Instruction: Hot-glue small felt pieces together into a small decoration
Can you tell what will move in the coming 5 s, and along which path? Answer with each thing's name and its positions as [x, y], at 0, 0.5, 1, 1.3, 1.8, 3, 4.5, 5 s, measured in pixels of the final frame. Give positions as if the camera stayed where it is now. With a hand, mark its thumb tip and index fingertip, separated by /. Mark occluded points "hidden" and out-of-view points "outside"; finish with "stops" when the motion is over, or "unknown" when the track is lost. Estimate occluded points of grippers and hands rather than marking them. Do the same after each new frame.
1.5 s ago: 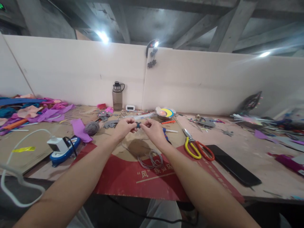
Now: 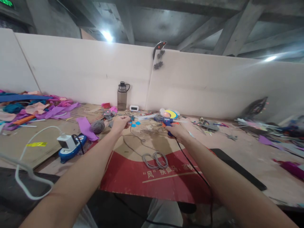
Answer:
small blue-grey felt star on grey string: [132, 118] [135, 119] [138, 119] [138, 119] [139, 119] [136, 117] [148, 125] [149, 127]
blue hot glue gun: [166, 122] [158, 120] [155, 121] [154, 121] [154, 121] [160, 121] [171, 131] [171, 131]
left hand: [132, 119]/[130, 120] [135, 119]/[133, 120] [138, 118]/[136, 120] [138, 119]/[136, 120] [137, 119]/[136, 120] [136, 116]/[133, 119] [148, 125]/[145, 125] [150, 127]/[148, 127]
right hand: [165, 127]/[165, 128] [154, 127]/[154, 123] [153, 128]/[153, 123] [153, 129]/[153, 122] [153, 129]/[153, 121] [156, 126]/[156, 125] [152, 125]/[153, 127] [152, 125]/[154, 125]

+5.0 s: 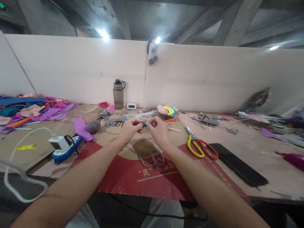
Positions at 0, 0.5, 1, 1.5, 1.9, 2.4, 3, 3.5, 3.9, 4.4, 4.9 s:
left hand: [145, 124]/[143, 125] [143, 126]/[146, 126] [141, 123]/[140, 124] [145, 128]/[144, 129] [145, 126]/[145, 131] [135, 121]/[135, 123] [144, 123]/[144, 127] [146, 130]/[145, 130] stops
right hand: [147, 122]/[149, 123] [149, 124]/[149, 126] [149, 124]/[151, 127] [145, 126]/[147, 129] [148, 125]/[150, 128] [149, 125]/[151, 128] [149, 125]/[151, 128] [147, 126]/[149, 129] stops

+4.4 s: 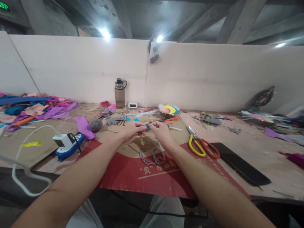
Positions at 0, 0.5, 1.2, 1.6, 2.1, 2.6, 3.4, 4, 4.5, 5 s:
small blue-grey felt star on grey string: [148, 127] [146, 128] [147, 129] [146, 127] [146, 126] [145, 124] [138, 119] [129, 110] [132, 112] [133, 114]
blue hot glue gun: [168, 126] [168, 126] [168, 126] [168, 126] [168, 126] [168, 126] [168, 126] [160, 126] [161, 112] [155, 111]
left hand: [148, 128]/[147, 130] [147, 129]/[145, 130] [148, 130]/[147, 130] [147, 128]/[144, 128] [147, 127]/[144, 127] [146, 124]/[143, 123] [139, 119]/[137, 120] [129, 110]/[128, 110] [132, 113]/[130, 114] [133, 114]/[131, 115]
right hand: [149, 125]/[150, 128] [148, 126]/[149, 129] [148, 128]/[149, 129] [149, 126]/[149, 121] [149, 127]/[147, 128] [148, 127]/[149, 124] [144, 129]/[143, 129] [160, 132]/[163, 130] [162, 122]/[162, 118] [154, 122]/[155, 115]

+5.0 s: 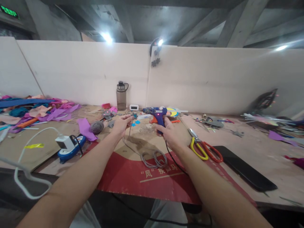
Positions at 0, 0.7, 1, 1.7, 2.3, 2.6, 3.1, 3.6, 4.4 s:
small blue-grey felt star on grey string: [135, 116] [136, 116] [137, 116] [137, 116] [134, 115] [134, 116] [142, 120] [145, 121] [146, 125]
blue hot glue gun: [157, 113] [153, 116] [153, 116] [154, 116] [154, 117] [161, 121] [168, 129] stops
left hand: [135, 117]/[133, 118] [136, 117]/[134, 118] [136, 117]/[134, 118] [136, 117]/[134, 118] [134, 116]/[132, 117] [135, 117]/[132, 117] [141, 122]/[141, 121] [146, 123]/[143, 122] [146, 126]/[145, 125]
right hand: [156, 125]/[156, 117] [153, 126]/[153, 117] [153, 126]/[153, 117] [154, 125]/[155, 116] [154, 126]/[153, 119] [160, 128]/[158, 127] [147, 125]/[151, 123] [149, 126]/[150, 125] [150, 123]/[153, 125]

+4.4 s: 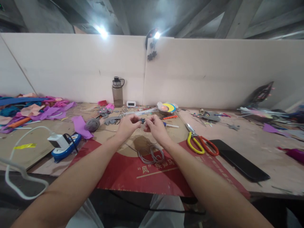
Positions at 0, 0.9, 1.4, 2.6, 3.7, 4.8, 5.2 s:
small blue-grey felt star on grey string: [143, 121] [144, 123] [144, 124] [143, 128] [146, 126] [142, 125] [143, 126]
left hand: [143, 123]/[141, 122] [144, 124]/[144, 123] [145, 126]/[145, 125] [141, 129]/[141, 129] [145, 125]/[145, 125] [142, 125]/[141, 125] [143, 125]/[142, 125]
right hand: [147, 119]/[149, 121] [147, 121]/[149, 123] [147, 122]/[147, 124] [146, 126]/[144, 125] stops

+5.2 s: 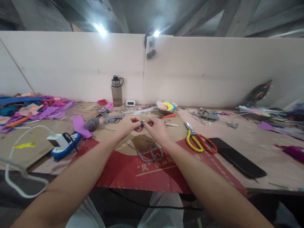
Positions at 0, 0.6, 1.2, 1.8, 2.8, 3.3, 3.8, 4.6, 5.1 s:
small blue-grey felt star on grey string: [142, 125] [146, 123] [146, 123] [143, 121] [139, 119] [144, 122] [142, 123] [129, 111] [132, 113]
left hand: [142, 124]/[141, 124] [140, 119]/[143, 121] [143, 122]/[142, 123] [143, 122]/[141, 122] [140, 120]/[137, 120] [146, 124]/[144, 123] [142, 123]/[140, 123] [129, 111]/[128, 112] [130, 113]/[130, 115]
right hand: [145, 123]/[147, 126] [149, 121]/[151, 123] [148, 121]/[152, 123] [144, 122]/[147, 119] [144, 123]/[144, 125] [147, 121]/[147, 123] [146, 123]/[145, 122] [159, 122]/[163, 123] [160, 125]/[161, 127]

